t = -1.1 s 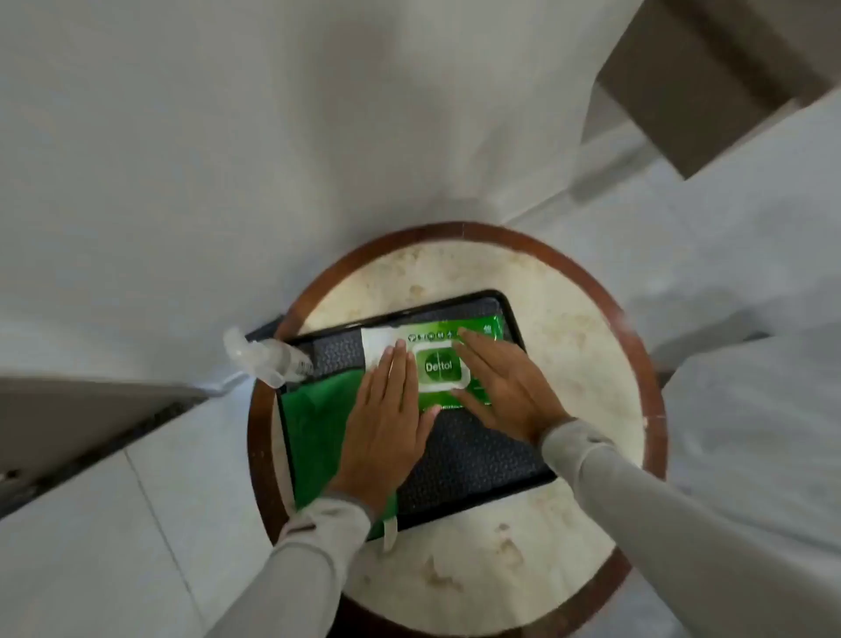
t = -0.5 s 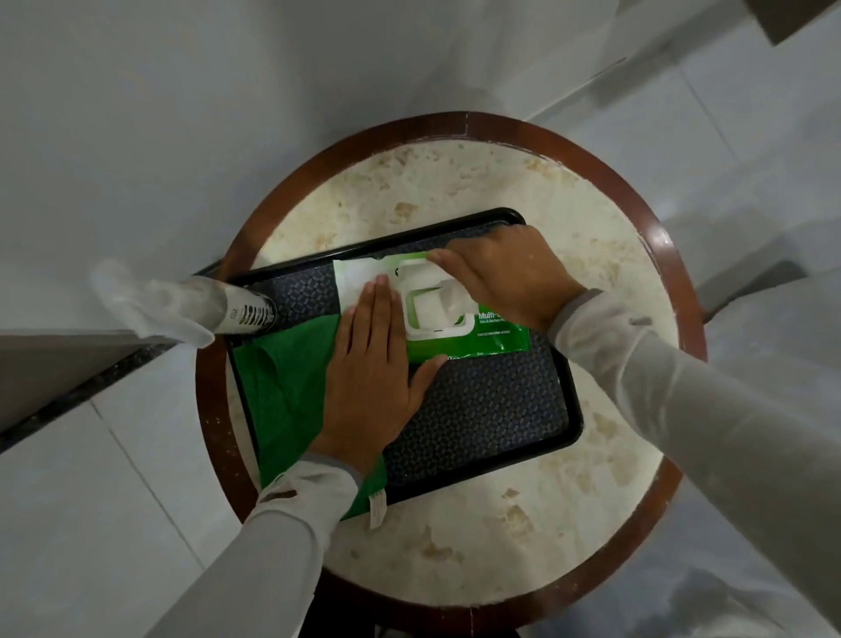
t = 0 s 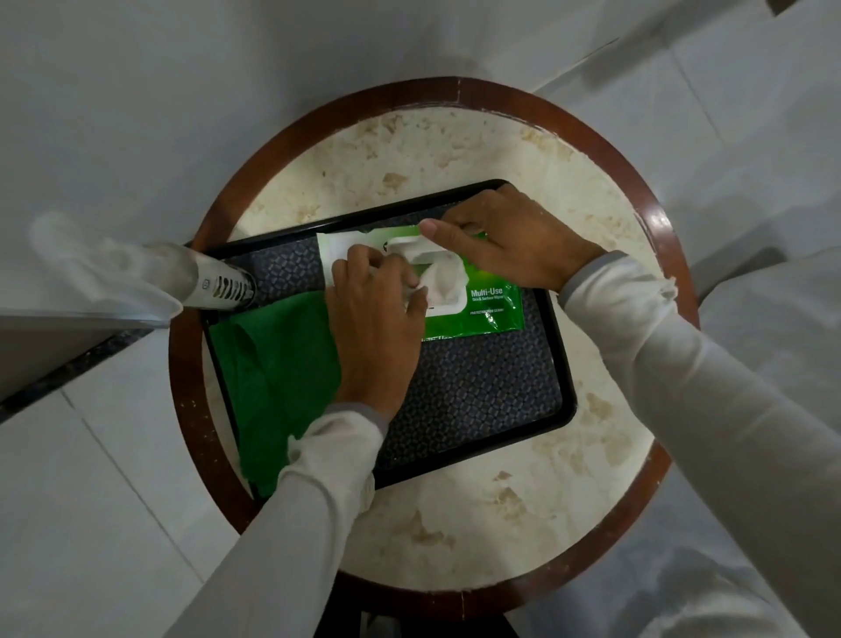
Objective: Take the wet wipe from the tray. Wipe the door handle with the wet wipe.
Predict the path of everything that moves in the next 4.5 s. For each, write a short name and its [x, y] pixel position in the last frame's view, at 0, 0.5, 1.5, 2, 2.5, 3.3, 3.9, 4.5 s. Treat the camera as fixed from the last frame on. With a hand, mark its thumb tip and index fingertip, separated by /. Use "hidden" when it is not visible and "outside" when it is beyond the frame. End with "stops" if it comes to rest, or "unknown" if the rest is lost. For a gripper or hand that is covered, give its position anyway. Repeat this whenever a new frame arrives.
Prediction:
white wet wipe: [442, 281] [385, 329] hidden hidden hidden hidden hidden hidden
flip lid of green Dettol wipes pack: [418, 246] [424, 278] stops
left hand: [415, 293]/[401, 285] [367, 330]/[344, 315] unknown
right hand: [423, 223]/[449, 253] [427, 299]/[430, 269] unknown

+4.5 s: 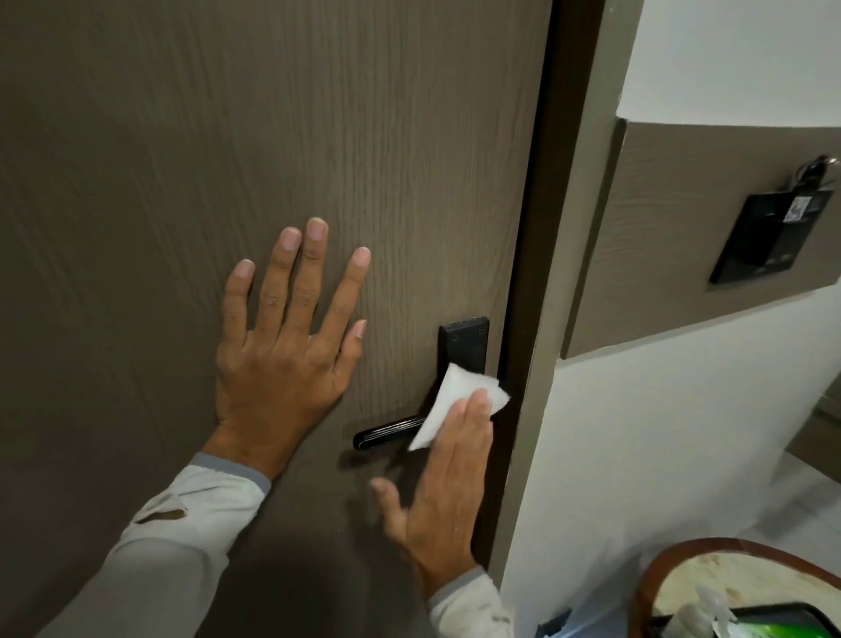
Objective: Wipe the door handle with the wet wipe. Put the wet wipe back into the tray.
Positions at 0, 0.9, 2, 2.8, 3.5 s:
white wet wipe: [456, 400] [474, 388] [384, 421] [520, 499] outside
left hand: [348, 311]/[346, 246] [349, 313]/[346, 248] [345, 315]/[339, 248] [474, 343]/[464, 342] outside
right hand: [382, 458]/[462, 393] [387, 439]/[476, 379] [391, 449]/[394, 415] [557, 481]/[511, 458] outside

